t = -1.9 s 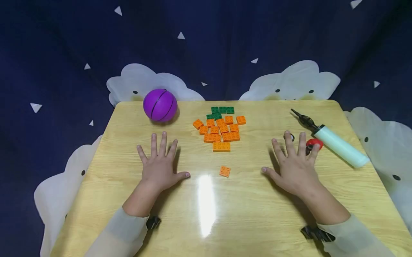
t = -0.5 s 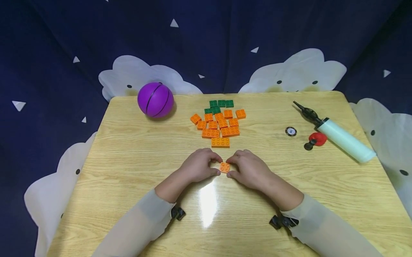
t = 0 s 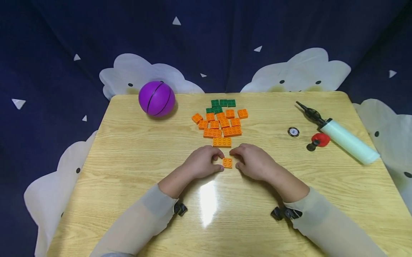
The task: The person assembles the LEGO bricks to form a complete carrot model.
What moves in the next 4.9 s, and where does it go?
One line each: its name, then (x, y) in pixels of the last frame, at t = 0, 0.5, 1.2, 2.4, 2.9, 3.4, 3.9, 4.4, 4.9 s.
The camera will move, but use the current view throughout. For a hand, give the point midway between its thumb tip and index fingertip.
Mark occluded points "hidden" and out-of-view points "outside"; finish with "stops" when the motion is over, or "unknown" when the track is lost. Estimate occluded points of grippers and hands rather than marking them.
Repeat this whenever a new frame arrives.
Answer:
light orange long brick: (222, 142) (222, 142) (224, 144) (227, 156) (227, 160) stops
left hand: (225, 164) (225, 164) (223, 161) (222, 157) (222, 160) stops
right hand: (235, 158) (230, 144) (231, 143) (235, 156) (234, 160) (235, 161) (236, 161) (237, 162) (239, 144)

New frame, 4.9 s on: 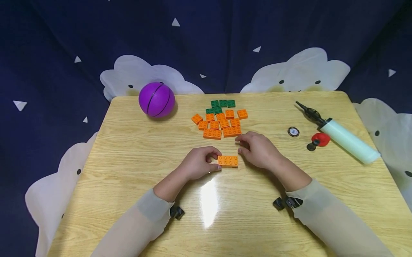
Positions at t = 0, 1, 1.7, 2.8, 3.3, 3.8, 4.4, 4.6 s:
orange long brick: (232, 131) (234, 137) (239, 141) (239, 156) (239, 159) stops
right hand: (239, 144) (239, 137) (239, 140) (239, 156) (238, 158) (238, 159) (243, 159) (244, 159)

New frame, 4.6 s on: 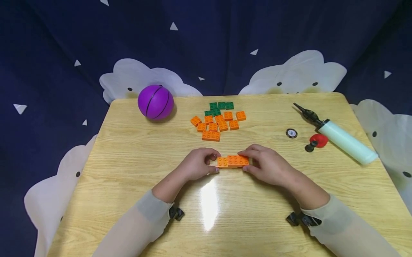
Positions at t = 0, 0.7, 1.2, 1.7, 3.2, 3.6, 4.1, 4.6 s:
orange long brick: (211, 136) (211, 136) (211, 136) (211, 138) (213, 151) (215, 155) (217, 159) (216, 160)
left hand: (222, 164) (214, 148) (212, 138) (211, 138) (213, 151) (216, 156) (218, 160) (221, 160)

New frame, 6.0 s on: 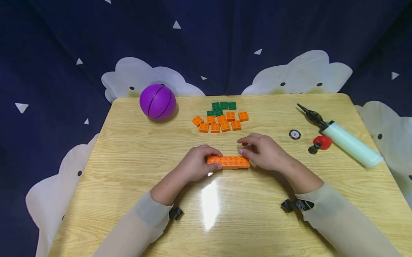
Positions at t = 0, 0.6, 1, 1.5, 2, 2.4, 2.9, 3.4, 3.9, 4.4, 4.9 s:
orange square brick: (236, 126) (236, 126) (236, 126) (236, 126) (239, 132) (240, 135) (242, 140) (245, 145) (246, 152) (245, 158) (245, 160)
right hand: (240, 146) (239, 132) (238, 126) (238, 126) (241, 131) (243, 135) (242, 138) (245, 145) (245, 152) (245, 159) (245, 160)

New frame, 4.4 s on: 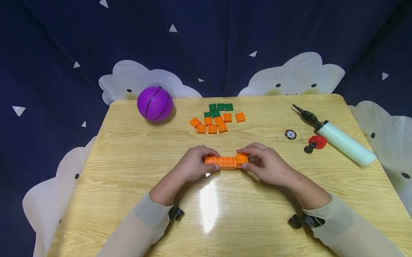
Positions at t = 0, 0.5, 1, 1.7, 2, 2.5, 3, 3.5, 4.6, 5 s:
right hand: (242, 159) (242, 160) (242, 161) (242, 161) (245, 152) (243, 134) (242, 127) (243, 120) (245, 120) (246, 123)

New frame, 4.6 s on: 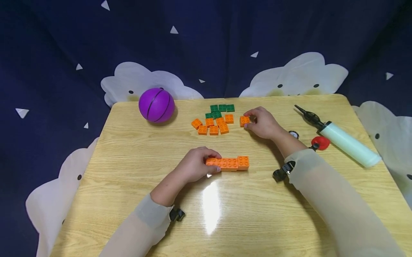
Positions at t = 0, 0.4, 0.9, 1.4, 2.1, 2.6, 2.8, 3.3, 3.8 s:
orange square brick: (245, 121) (245, 125) (244, 130) (240, 138) (235, 149) (232, 157) (232, 159) stops
right hand: (247, 120) (248, 124) (246, 130) (242, 138) (236, 149) (233, 157) (233, 159) (233, 162) (233, 163)

